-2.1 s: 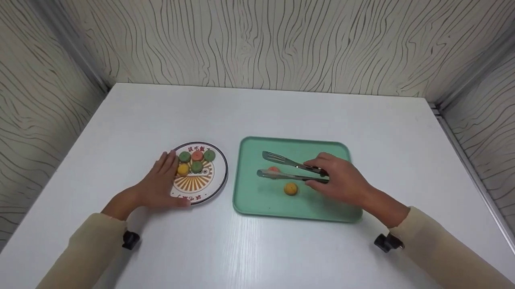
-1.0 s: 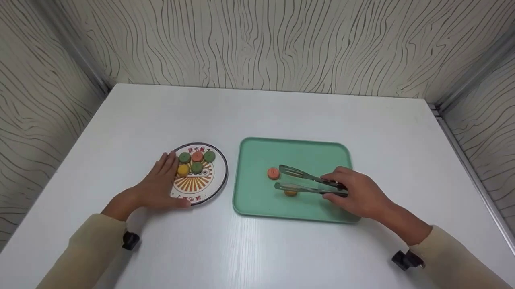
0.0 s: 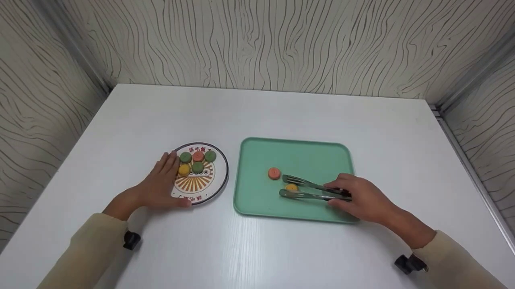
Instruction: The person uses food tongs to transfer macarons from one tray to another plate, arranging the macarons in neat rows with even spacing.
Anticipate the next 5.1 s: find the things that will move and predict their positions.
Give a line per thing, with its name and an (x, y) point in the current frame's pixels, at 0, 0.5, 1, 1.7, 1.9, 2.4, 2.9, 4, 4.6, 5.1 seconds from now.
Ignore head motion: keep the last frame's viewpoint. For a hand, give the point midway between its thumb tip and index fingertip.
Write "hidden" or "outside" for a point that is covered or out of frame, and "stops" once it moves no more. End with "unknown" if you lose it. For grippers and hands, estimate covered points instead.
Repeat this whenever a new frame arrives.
metal food tongs: (323, 191) (323, 192) (323, 191) (322, 188) (322, 186) (314, 181) (308, 176) (282, 168) (269, 166) (255, 167)
yellow macaron: (291, 189) (291, 188) (291, 186) (290, 183) (289, 180) (281, 176) (274, 171) (248, 165) (237, 163) (225, 165)
right hand: (331, 203) (330, 204) (331, 203) (330, 199) (329, 198) (324, 193) (315, 188) (290, 180) (276, 179) (264, 178)

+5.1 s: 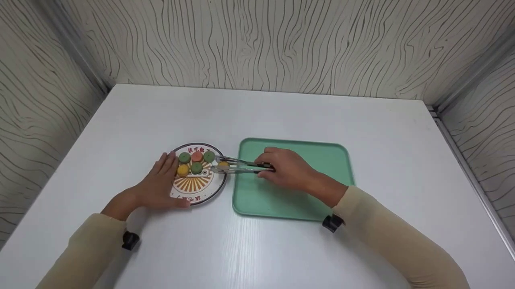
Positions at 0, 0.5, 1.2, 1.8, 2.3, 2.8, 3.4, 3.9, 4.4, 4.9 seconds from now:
metal food tongs: (253, 167) (246, 169) (243, 168) (243, 168) (244, 168) (242, 168) (242, 167) (249, 166) (260, 165) (272, 167)
yellow macaron: (224, 165) (214, 167) (212, 168) stops
right hand: (263, 178) (254, 180) (250, 179) (251, 179) (254, 180) (252, 180) (253, 179) (259, 178) (267, 176) (278, 178)

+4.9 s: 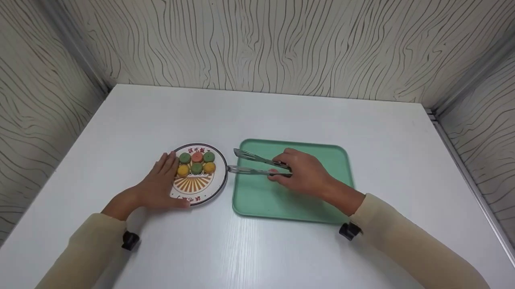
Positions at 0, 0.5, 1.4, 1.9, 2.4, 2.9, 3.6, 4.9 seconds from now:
metal food tongs: (272, 168) (285, 169) (302, 176) (303, 179) (303, 180) (303, 180) (303, 179) (298, 177)
right hand: (278, 179) (292, 181) (309, 187) (310, 191) (308, 190) (308, 190) (308, 190) (304, 186)

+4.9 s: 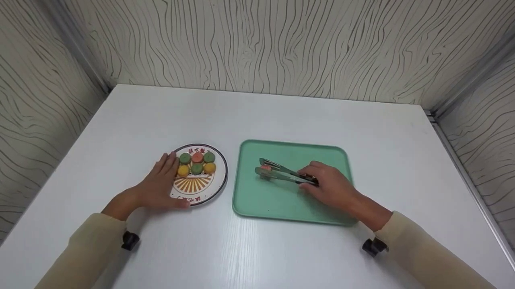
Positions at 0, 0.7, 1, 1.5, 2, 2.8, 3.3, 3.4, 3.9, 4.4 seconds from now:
metal food tongs: (298, 177) (285, 174) (277, 174) (266, 175) (251, 176) (228, 182) (221, 183) (220, 183) (218, 185) (224, 185)
pink macaron: (266, 169) (253, 168) (245, 169) (234, 170) (220, 172) (198, 179) (193, 181) stops
right hand: (303, 187) (292, 186) (284, 186) (274, 186) (261, 188) (238, 192) (232, 194) (231, 195) (230, 196) (234, 196)

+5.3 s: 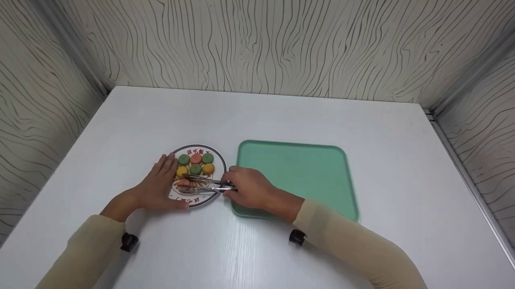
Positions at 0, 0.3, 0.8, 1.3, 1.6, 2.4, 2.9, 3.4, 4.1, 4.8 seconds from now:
metal food tongs: (218, 185) (215, 186) (212, 186) (212, 186) (216, 187) (229, 187) (245, 180) (266, 175) (295, 172) (314, 171)
right hand: (229, 197) (226, 196) (224, 195) (224, 196) (226, 197) (241, 197) (255, 192) (276, 187) (302, 183) (320, 183)

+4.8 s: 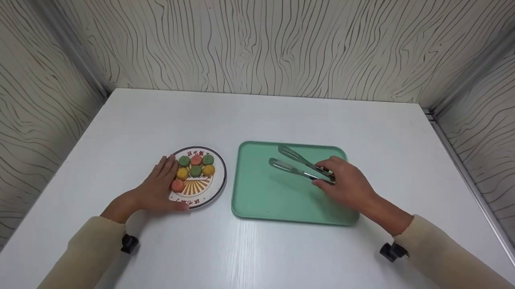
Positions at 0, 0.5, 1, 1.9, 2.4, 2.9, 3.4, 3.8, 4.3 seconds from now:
metal food tongs: (314, 172) (324, 173) (343, 170) (368, 171) (384, 173) (390, 176) (389, 181) (387, 184) (386, 185)
right hand: (320, 183) (332, 185) (349, 182) (376, 182) (390, 183) (394, 187) (391, 188) stops

